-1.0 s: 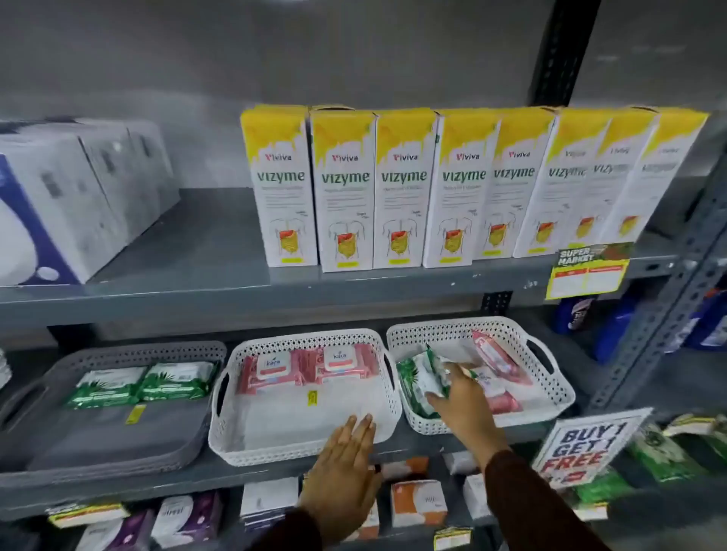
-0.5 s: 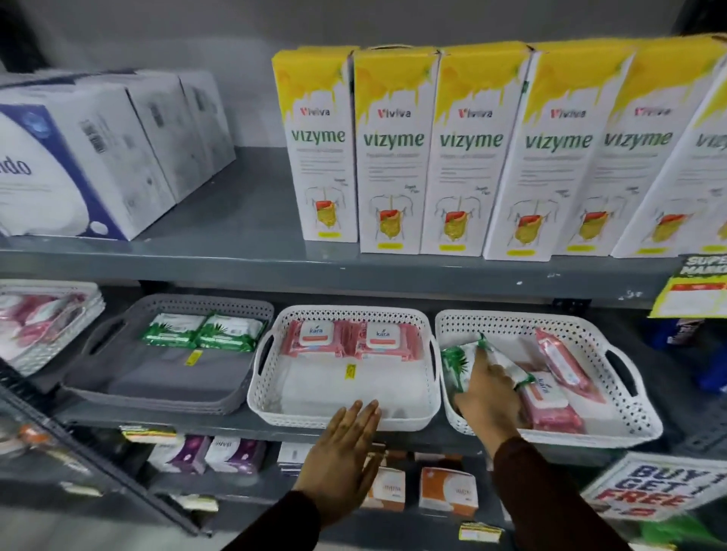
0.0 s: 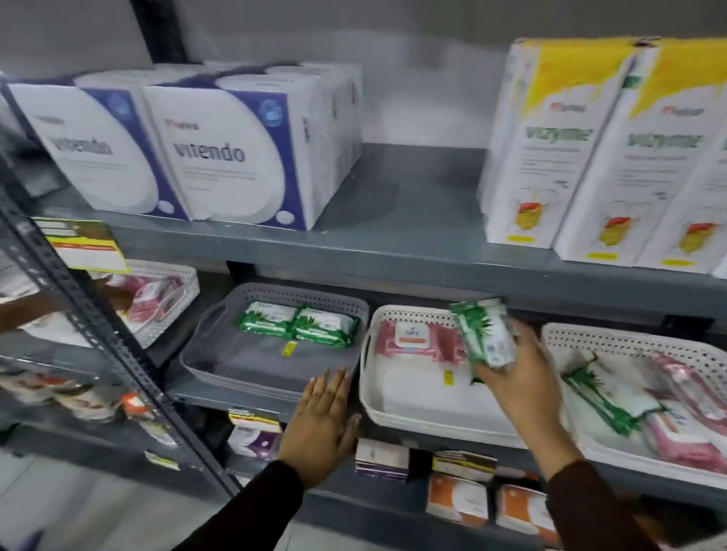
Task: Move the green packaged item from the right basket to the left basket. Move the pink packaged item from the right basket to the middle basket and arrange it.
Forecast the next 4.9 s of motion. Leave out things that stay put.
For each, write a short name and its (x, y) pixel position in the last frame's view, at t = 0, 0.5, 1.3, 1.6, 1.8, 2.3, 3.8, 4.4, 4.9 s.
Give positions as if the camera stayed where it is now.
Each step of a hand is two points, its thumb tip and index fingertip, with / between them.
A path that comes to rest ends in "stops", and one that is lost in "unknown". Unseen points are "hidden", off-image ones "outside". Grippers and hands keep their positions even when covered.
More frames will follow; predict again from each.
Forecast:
green and white wipes pack: (485, 333) (302, 329) (316, 350) stops
green and white wipes pack: (610, 395) (610, 395) (610, 395) (589, 382) (595, 383) (473, 327) (264, 337) stops
pink Kara wipes pack: (684, 435) (684, 435) (684, 435) (684, 435) (684, 435) (684, 435) (684, 435) (643, 382) (489, 359)
left hand: (355, 416)/(345, 377) (276, 419)/(278, 388) (491, 429)/(482, 394) (525, 452)/(515, 422) (509, 444)/(495, 419) (351, 404)/(345, 385) (525, 447)/(523, 416) (499, 450)/(489, 425) (485, 449)/(479, 422)
right hand: (468, 367)/(502, 320) (297, 357)/(310, 331) (559, 374)/(566, 362) (588, 406)/(620, 379) (584, 401)/(630, 382) (455, 349)/(496, 327) (599, 396)/(608, 383) (632, 405)/(668, 373) (496, 393)/(498, 356)

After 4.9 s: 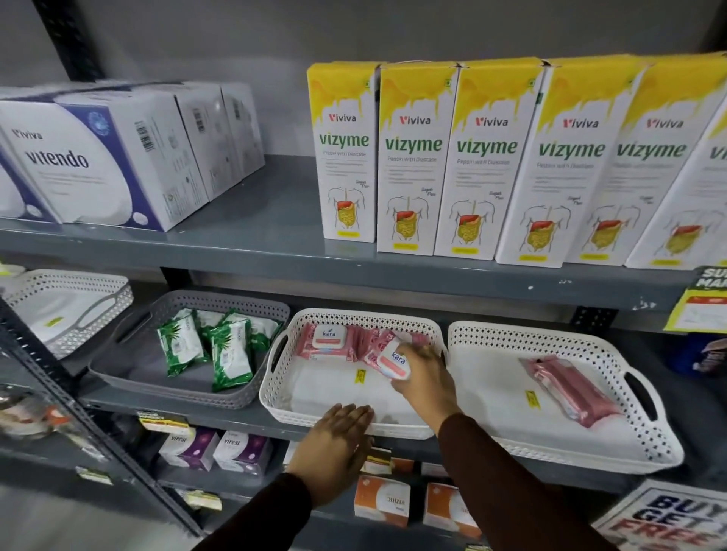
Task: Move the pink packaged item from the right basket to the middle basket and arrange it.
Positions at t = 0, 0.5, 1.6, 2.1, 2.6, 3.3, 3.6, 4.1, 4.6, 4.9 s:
pink Kara wipes pack: (390, 356) (398, 374) (398, 374) (398, 374) (398, 374) (392, 370) (392, 379) (389, 383) (390, 382) (400, 384)
pink Kara wipes pack: (573, 390) (573, 390) (490, 400) (467, 338) (317, 362) (333, 389) (325, 394) (327, 379) stops
left hand: (368, 439)/(371, 415) (399, 437)/(396, 415) (423, 449)/(426, 421) (335, 422)/(340, 404) (291, 423)/(297, 406) (318, 382)/(345, 365) (315, 397)/(328, 373) (330, 374)/(328, 367) (289, 351)/(295, 331) (162, 348)/(199, 326)
right hand: (392, 388)/(398, 353) (482, 367)/(491, 357) (470, 387)/(496, 404) (446, 352)/(484, 332) (303, 382)/(322, 344) (383, 389)/(395, 349) (397, 391)/(390, 358) (391, 392)/(380, 361) (372, 375)/(369, 347) (233, 348)/(242, 330)

